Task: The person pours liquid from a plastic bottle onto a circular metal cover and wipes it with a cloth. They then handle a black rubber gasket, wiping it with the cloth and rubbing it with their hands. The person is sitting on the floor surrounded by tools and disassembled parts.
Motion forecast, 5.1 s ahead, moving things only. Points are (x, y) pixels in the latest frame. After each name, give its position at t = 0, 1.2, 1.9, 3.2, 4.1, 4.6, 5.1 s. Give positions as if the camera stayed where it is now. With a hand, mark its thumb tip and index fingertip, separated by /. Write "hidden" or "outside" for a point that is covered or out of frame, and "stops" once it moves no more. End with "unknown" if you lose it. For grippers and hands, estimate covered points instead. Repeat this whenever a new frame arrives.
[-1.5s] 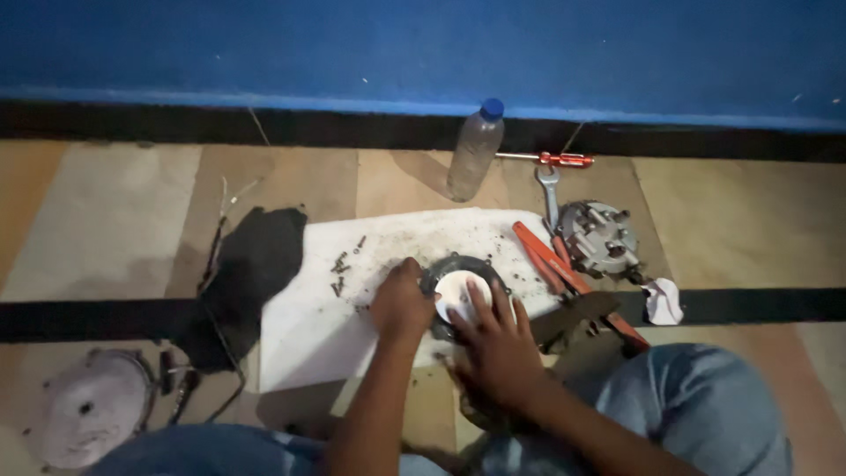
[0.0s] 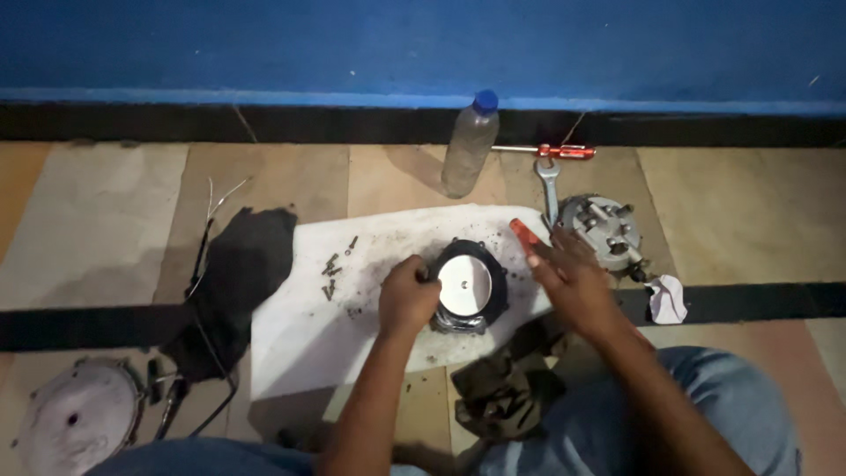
black rubber gasket with silver center disc: (465, 286) (460, 262) (463, 262) (490, 273) (482, 271) (501, 284) (485, 279)
dark olive-brown cloth: (505, 390) (529, 316) (528, 315) (521, 322) (527, 321) (541, 320) (523, 319)
left hand: (437, 283)/(428, 280) (433, 246)/(423, 250) (437, 245)/(427, 246) (465, 247)/(463, 221) (457, 245)/(452, 224) (482, 267)/(480, 264) (461, 261)/(462, 257)
right hand: (534, 263)/(534, 241) (549, 271)/(546, 258) (538, 276)/(533, 253) (509, 289)/(506, 272) (525, 279)/(538, 262) (523, 276)/(526, 261) (491, 324)/(478, 295)

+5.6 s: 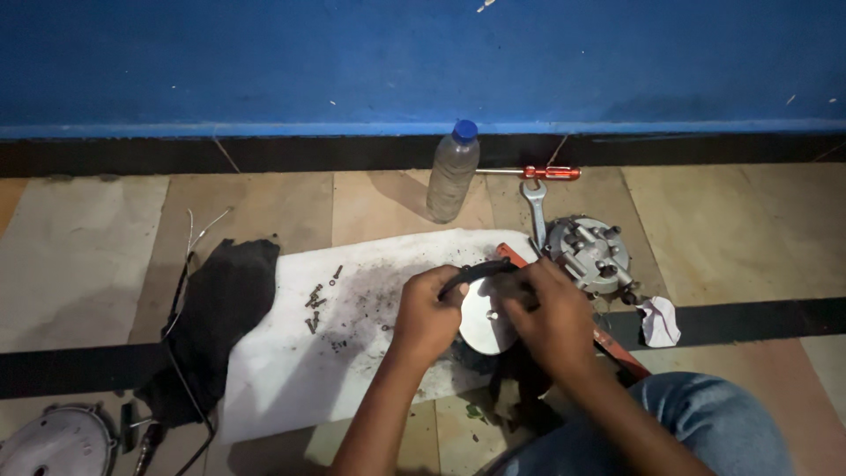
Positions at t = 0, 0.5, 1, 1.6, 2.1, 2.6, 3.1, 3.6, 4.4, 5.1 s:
black rubber gasket with silver center disc: (489, 312) (469, 305) (487, 310) (461, 302) (462, 283) (467, 285) (473, 285) (482, 281) (476, 300) (478, 306)
dark olive-brown cloth: (522, 360) (500, 381) (512, 364) (504, 373) (522, 356) (501, 364) (500, 361) (509, 351) stops
left hand: (466, 287)/(468, 285) (443, 282)/(445, 279) (470, 285)/(474, 294) (436, 274)/(438, 271) (432, 263)/(433, 260) (434, 263)/(434, 255) (439, 266)/(442, 257) (450, 264)/(452, 253) (444, 277)/(448, 268) (457, 283)/(462, 275)
right hand: (507, 300)/(517, 282) (489, 361)/(461, 332) (498, 313)/(512, 293) (499, 348)/(470, 329) (525, 294)/(533, 269) (493, 316)/(500, 284) (474, 328)/(475, 305) (505, 282)/(508, 277) (505, 292)/(508, 278) (483, 313)/(489, 291)

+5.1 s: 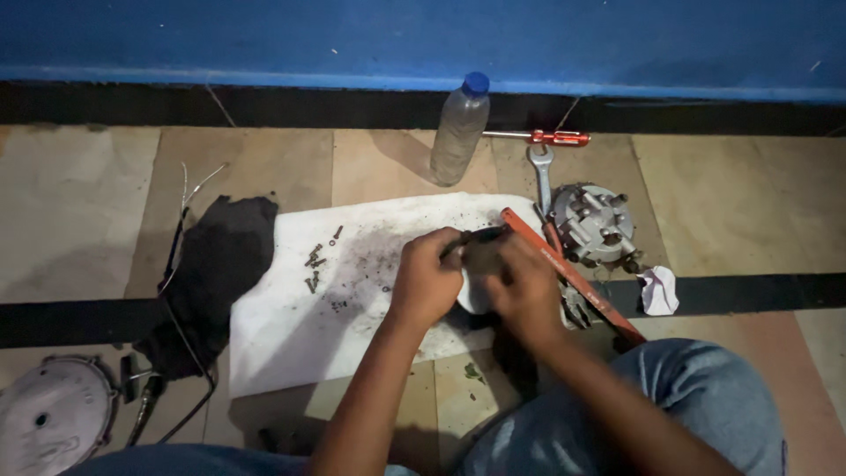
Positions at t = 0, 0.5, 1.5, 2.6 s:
black rubber gasket with silver center disc: (481, 272) (467, 235) (487, 243) (475, 236)
dark olive-brown cloth: (510, 324) (531, 318) (530, 331) (530, 331)
left hand: (460, 249)/(466, 241) (429, 216)/(430, 206) (442, 233)/(441, 222) (435, 232)/(439, 225)
right hand: (486, 279)/(493, 257) (543, 236)/(546, 230) (550, 269)/(561, 225) (518, 317)/(518, 277)

